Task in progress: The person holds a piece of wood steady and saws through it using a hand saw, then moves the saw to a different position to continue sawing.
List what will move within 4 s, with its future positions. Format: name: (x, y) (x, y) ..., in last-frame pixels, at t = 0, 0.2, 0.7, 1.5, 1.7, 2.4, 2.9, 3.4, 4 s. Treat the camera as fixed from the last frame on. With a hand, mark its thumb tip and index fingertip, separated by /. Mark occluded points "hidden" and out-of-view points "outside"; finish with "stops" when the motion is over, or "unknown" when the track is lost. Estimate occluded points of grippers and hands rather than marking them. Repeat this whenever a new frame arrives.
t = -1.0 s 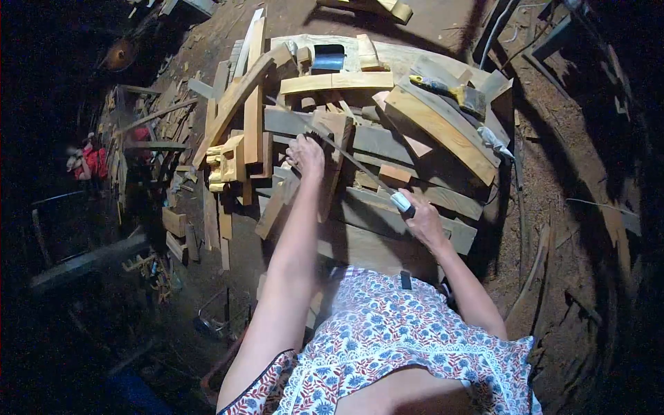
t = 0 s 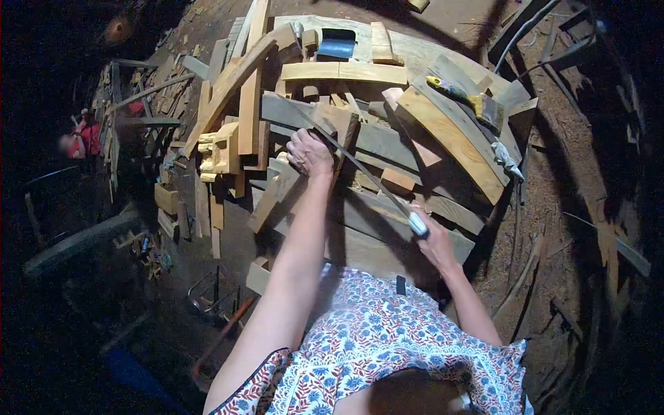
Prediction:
hand saw with white and black handle: (371, 177) (342, 150) (363, 168) (380, 170) (369, 159) (346, 139) (354, 148) (352, 149) (346, 153)
right hand: (418, 233)/(414, 207) (400, 213)/(393, 184) (401, 217)/(395, 186) (432, 233)/(427, 206) (421, 222)/(415, 193) (395, 209)/(397, 191) (410, 214)/(405, 187) (409, 210)/(405, 180) (395, 211)/(389, 182)

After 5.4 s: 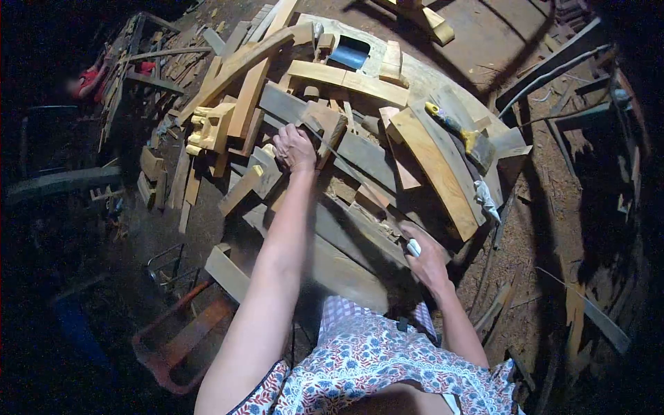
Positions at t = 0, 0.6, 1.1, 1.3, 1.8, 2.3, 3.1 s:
hand saw with white and black handle: (368, 190) (348, 174) (346, 169) (346, 170) (346, 171) (349, 175) (348, 176)
right hand: (410, 253)/(407, 227) (389, 234)/(384, 206) (382, 226)/(380, 200) (382, 228)/(379, 199) (386, 228)/(380, 207) (389, 229)/(385, 203) (388, 239)/(384, 210)

